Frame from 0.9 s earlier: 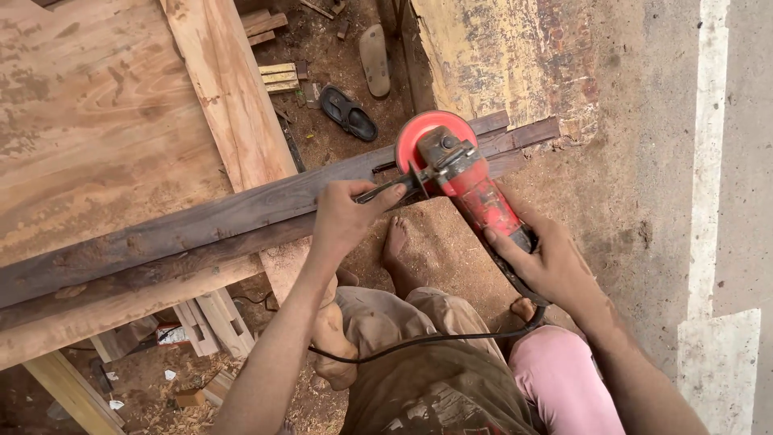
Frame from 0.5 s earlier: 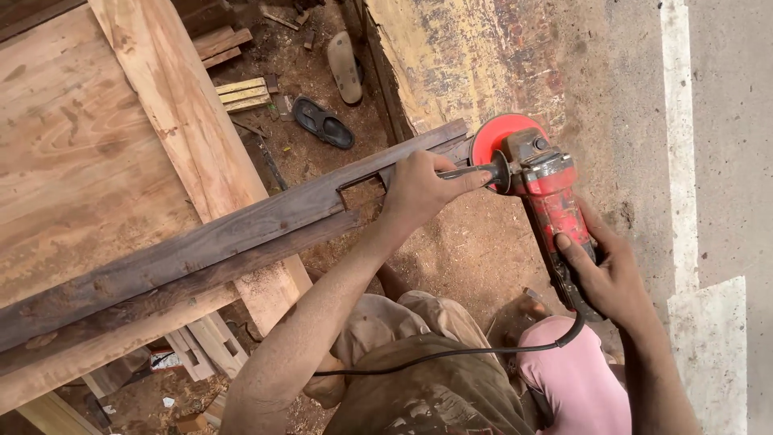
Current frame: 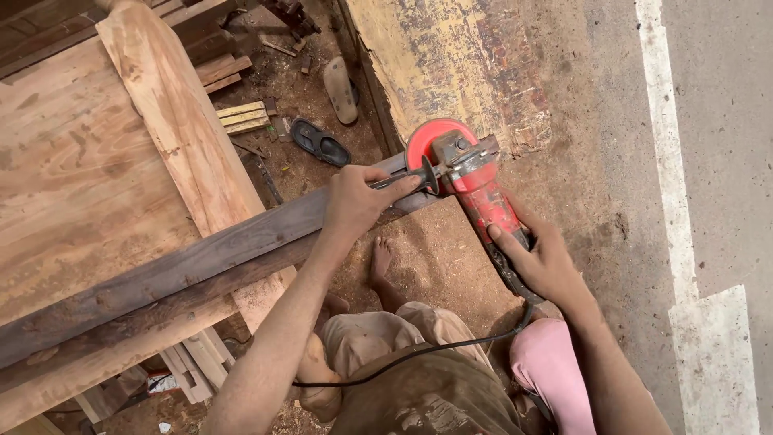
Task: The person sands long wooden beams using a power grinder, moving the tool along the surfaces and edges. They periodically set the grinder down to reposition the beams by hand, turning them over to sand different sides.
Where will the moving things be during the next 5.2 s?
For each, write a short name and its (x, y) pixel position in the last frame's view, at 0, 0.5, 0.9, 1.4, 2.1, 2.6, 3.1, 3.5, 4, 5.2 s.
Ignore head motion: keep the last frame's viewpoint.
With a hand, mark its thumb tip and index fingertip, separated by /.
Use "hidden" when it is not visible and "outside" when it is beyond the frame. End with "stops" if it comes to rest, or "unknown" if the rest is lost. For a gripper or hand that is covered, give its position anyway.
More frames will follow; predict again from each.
red corded angle grinder: (477, 196) (411, 204) (58, 284) outside (178, 258) outside outside outside outside outside
left hand: (416, 180)/(397, 190) (344, 193)/(316, 205) (7, 304)/(28, 315) outside (145, 239)/(140, 250) outside outside outside outside outside
right hand: (494, 231)/(503, 191) (424, 234)/(434, 196) (68, 317)/(76, 266) outside (154, 276)/(165, 227) outside outside (9, 390)/(18, 342) outside outside

